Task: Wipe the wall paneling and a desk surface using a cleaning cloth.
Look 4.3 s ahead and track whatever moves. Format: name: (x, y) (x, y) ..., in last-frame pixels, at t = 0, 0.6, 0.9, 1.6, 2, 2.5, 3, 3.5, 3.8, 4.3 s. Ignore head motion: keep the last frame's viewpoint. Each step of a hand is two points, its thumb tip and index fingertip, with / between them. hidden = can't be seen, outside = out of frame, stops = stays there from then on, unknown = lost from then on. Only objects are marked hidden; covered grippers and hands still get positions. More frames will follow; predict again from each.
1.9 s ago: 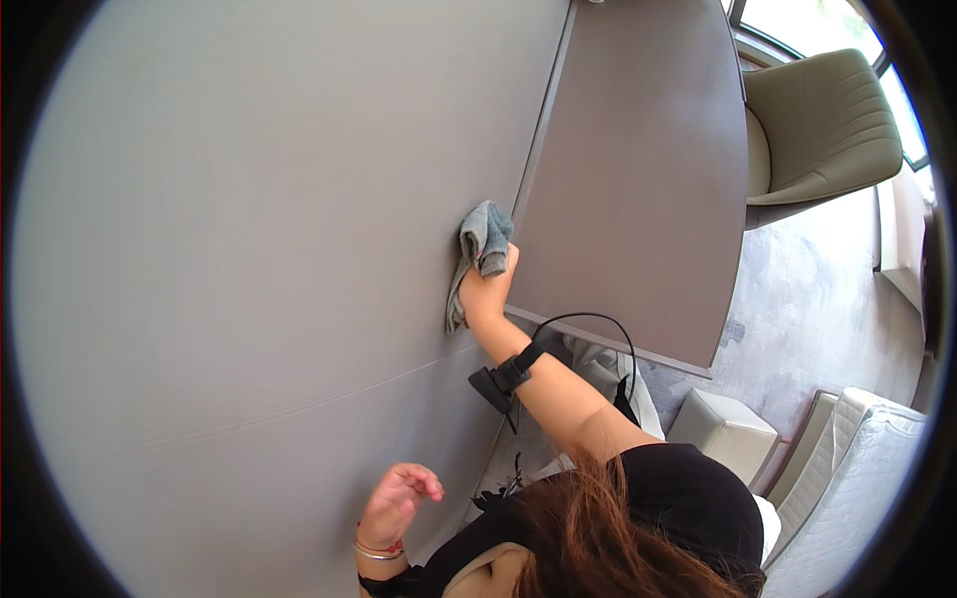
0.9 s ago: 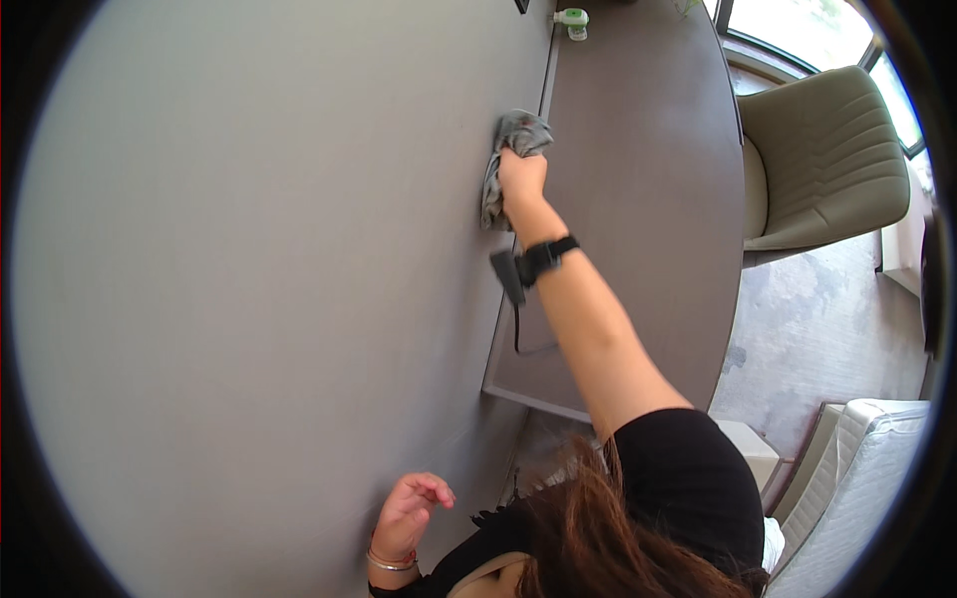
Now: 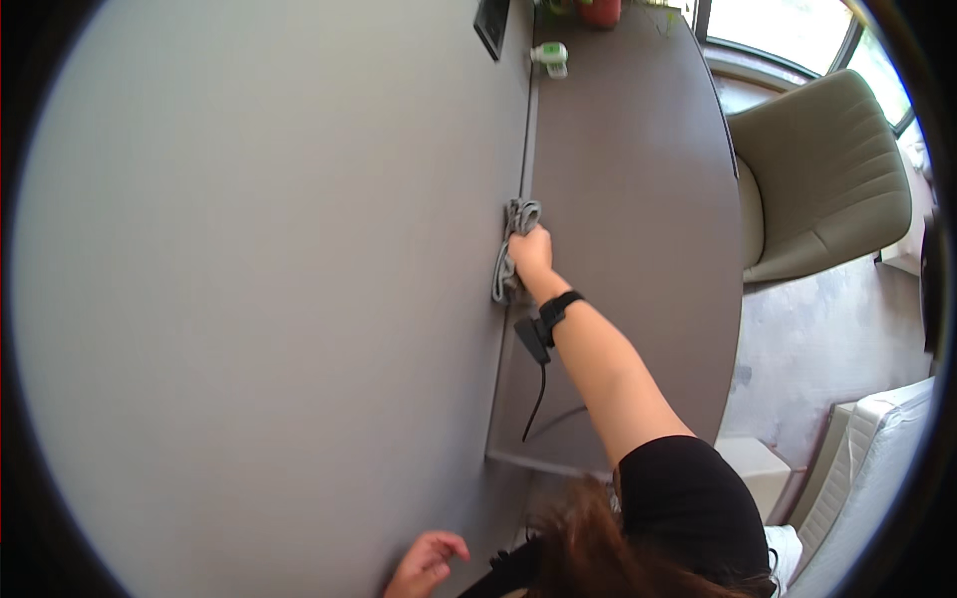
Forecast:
gray-blue cleaning cloth: (514, 239) (328, 292) (421, 73) (76, 402) hidden hidden hidden hidden hidden outside
left hand: (447, 568)/(457, 545) (459, 555)/(470, 526) (468, 568)/(477, 535) outside/(444, 574) outside/(425, 592) (376, 597)/(346, 583) (373, 577)/(344, 566) (398, 584)/(349, 563) (405, 579)/(358, 560) (364, 575)/(345, 559)
right hand: (515, 234)/(523, 232) (331, 244)/(294, 233) (413, 110)/(413, 85) (87, 377)/(54, 356) unknown

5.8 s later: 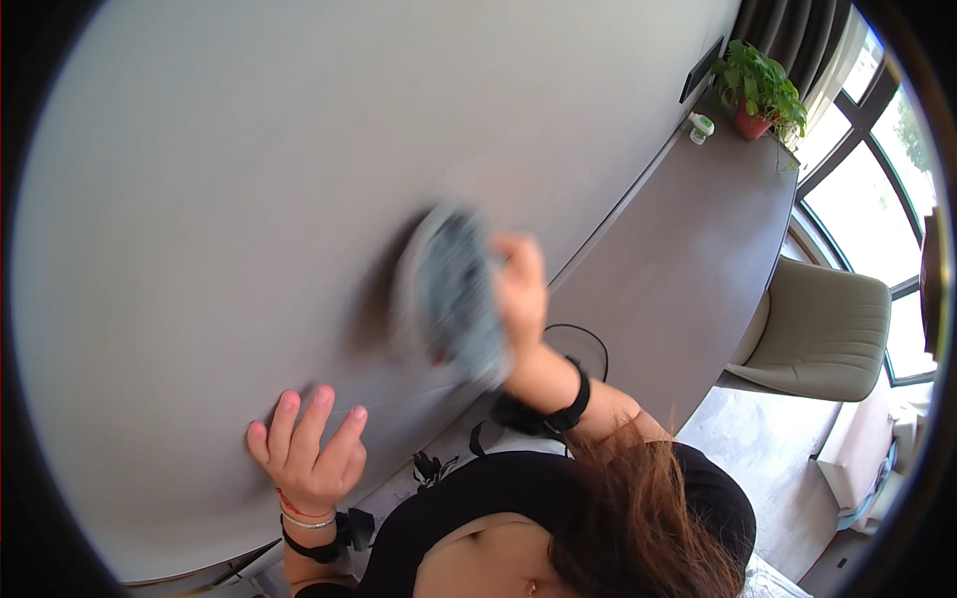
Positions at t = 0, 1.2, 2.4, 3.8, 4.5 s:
gray-blue cleaning cloth: (452, 293) (580, 215) (402, 394) (406, 402) (189, 518)
left hand: (332, 433)/(352, 419) (323, 497)/(329, 491) (269, 579)/(257, 571) (305, 549)/(300, 537) (278, 597)/(267, 594)
right hand: (464, 284)/(472, 242) (556, 205)/(578, 178) (398, 393)/(408, 383) (383, 405)/(401, 395) (201, 516)/(177, 520)

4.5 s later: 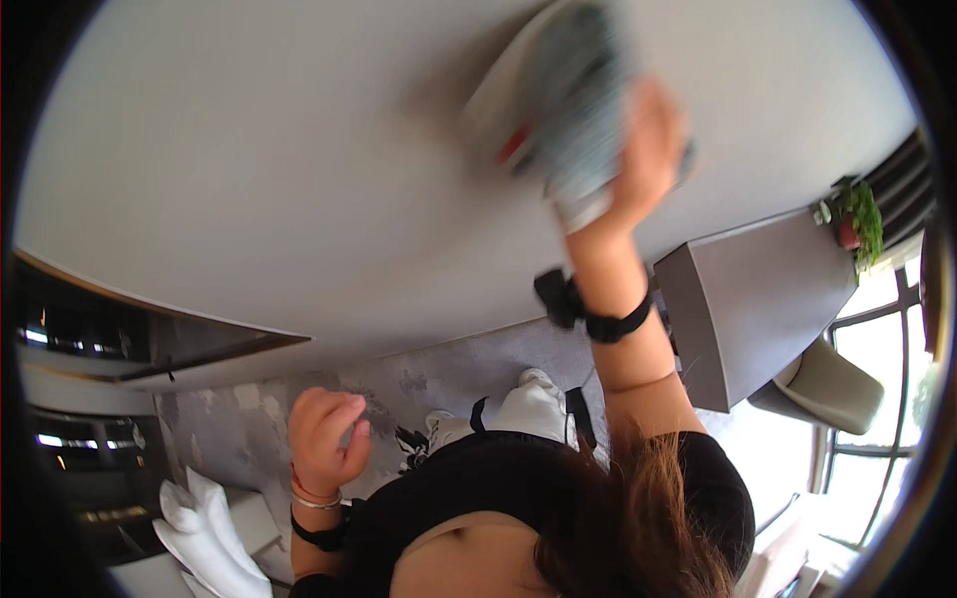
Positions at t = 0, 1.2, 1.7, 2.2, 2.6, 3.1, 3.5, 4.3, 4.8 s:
gray-blue cleaning cloth: (565, 108) (345, 321) (383, 323) (220, 205) (377, 302) (493, 334) (389, 339) (489, 309) (559, 271)
left hand: (361, 420)/(362, 403) (290, 463)/(278, 449) (295, 458)/(283, 442) (296, 454)/(285, 436) (298, 436)/(289, 413) (286, 397)/(273, 366) (298, 362)/(296, 346) (319, 378)/(320, 349) (373, 310)/(362, 275)
right hand: (569, 130)/(591, 80) (338, 335)/(323, 327) (395, 345)/(380, 341) (237, 208)/(180, 172) (374, 317)/(344, 308) (494, 344)/(475, 332) (377, 339)/(379, 313) (492, 290)/(500, 285) (544, 267)/(573, 265)

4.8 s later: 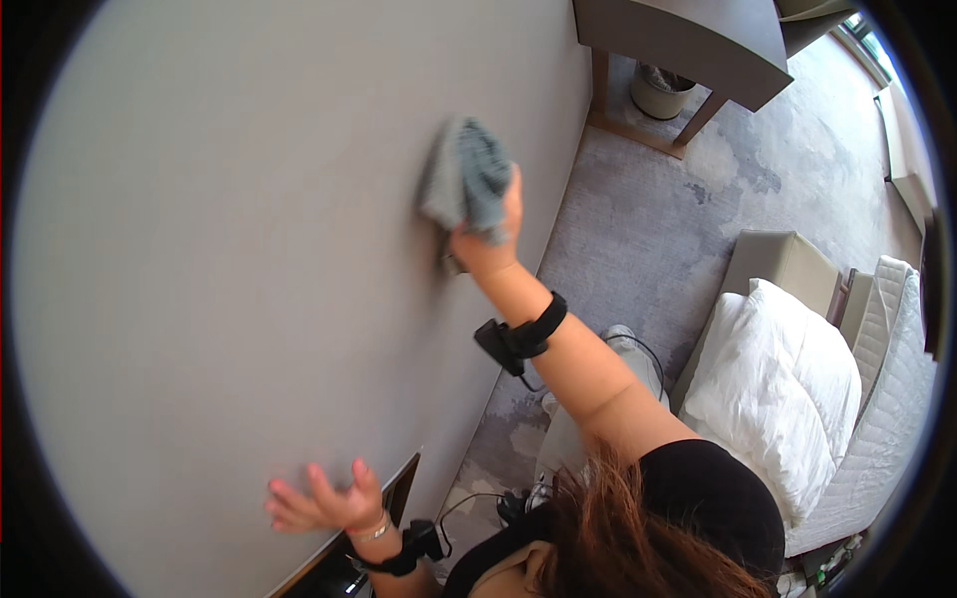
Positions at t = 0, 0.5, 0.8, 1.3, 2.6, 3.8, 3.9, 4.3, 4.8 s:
gray-blue cleaning cloth: (465, 184) (470, 249) (449, 305) (437, 434) (443, 401) (473, 334) (474, 331) (464, 351) (423, 418)
left hand: (356, 456)/(301, 457) (342, 468)/(302, 468) (497, 448)/(494, 439) (485, 417)/(450, 423) (445, 405)/(430, 407) (450, 401)/(439, 402) (450, 402)/(439, 402) (450, 404)/(438, 404) (456, 409)/(446, 414)
right hand: (449, 200)/(467, 161) (452, 264)/(463, 236) (452, 291)/(447, 285) (437, 421)/(421, 438) (436, 392)/(424, 405) (463, 334)/(451, 333) (472, 326)/(462, 325) (461, 339)/(456, 340) (413, 414)/(400, 426)

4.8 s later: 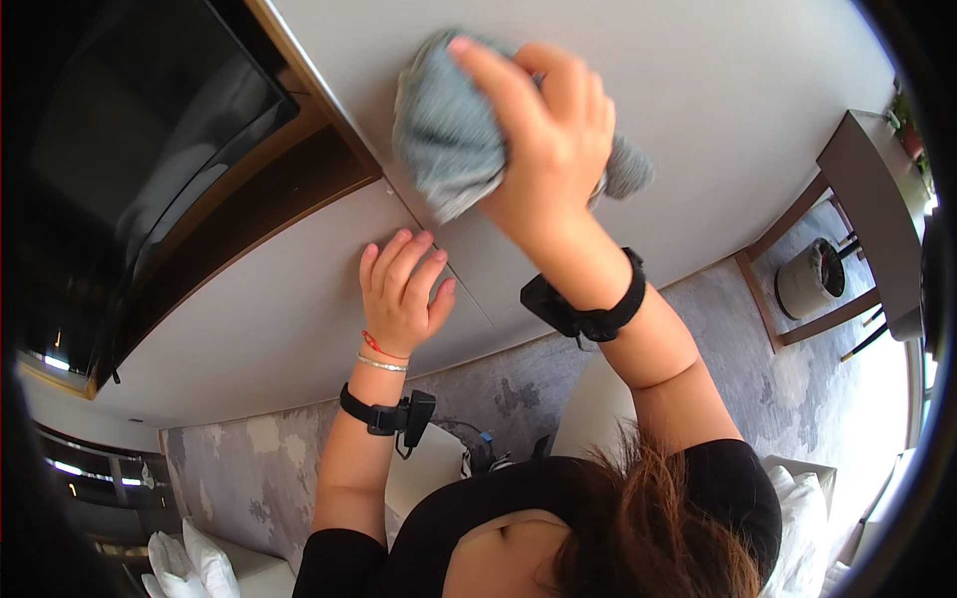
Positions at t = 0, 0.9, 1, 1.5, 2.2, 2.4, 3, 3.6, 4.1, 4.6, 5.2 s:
gray-blue cleaning cloth: (486, 127) (504, 250) (573, 242) (486, 233) (470, 223) (508, 286) (538, 273) (544, 324) (555, 268) (565, 272) (571, 303)
left hand: (446, 277)/(439, 253) (376, 377)/(376, 369) (381, 376)/(379, 367) (387, 328)/(390, 320) (390, 378)/(387, 362) (391, 377)/(386, 361) (373, 384)/(362, 369) (451, 272)/(455, 250) (434, 266)/(434, 244) (433, 270)/(421, 244) (427, 275)/(409, 243)
right hand: (475, 110)/(462, 59) (496, 244)/(464, 240) (580, 239)/(564, 225) (477, 235)/(470, 213) (456, 220)/(436, 202) (491, 293)/(467, 285) (535, 276)/(536, 250) (539, 318)/(562, 320) (550, 264)/(581, 251) (549, 270)/(586, 256) (571, 303)/(581, 302)

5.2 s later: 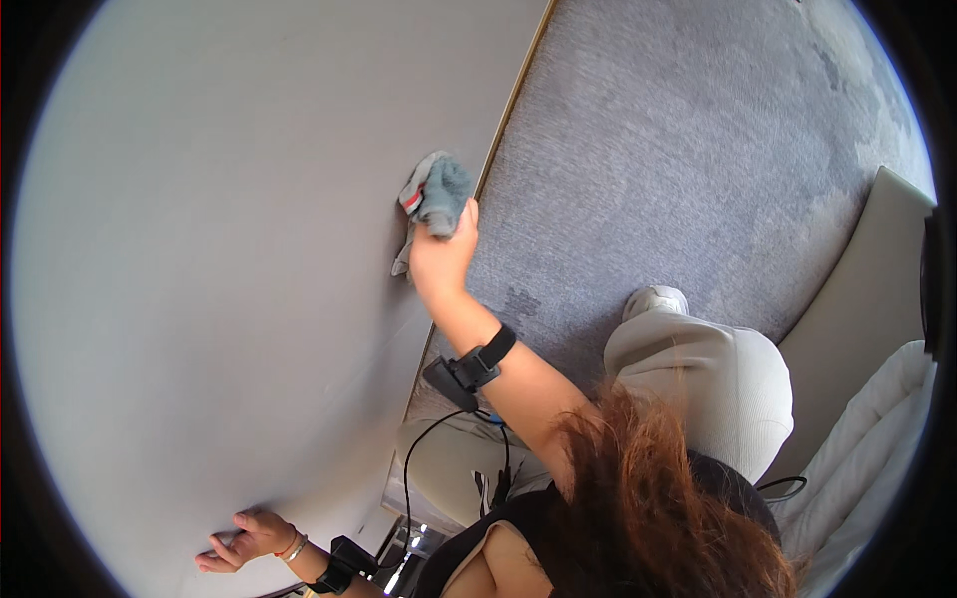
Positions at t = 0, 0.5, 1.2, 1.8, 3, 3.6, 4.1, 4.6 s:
gray-blue cleaning cloth: (432, 202) (445, 198) (155, 321) hidden hidden (141, 433) hidden (554, 37)
left hand: (233, 518)/(202, 535) (231, 514)/(201, 531) (293, 523)/(255, 547) (308, 531)/(285, 544) (245, 543)/(217, 566) (203, 536)/(167, 549) (193, 541)/(158, 554) (194, 574)/(166, 587)
right hand: (431, 203)/(446, 182) (445, 192)/(454, 178) (117, 306)/(113, 285) unknown

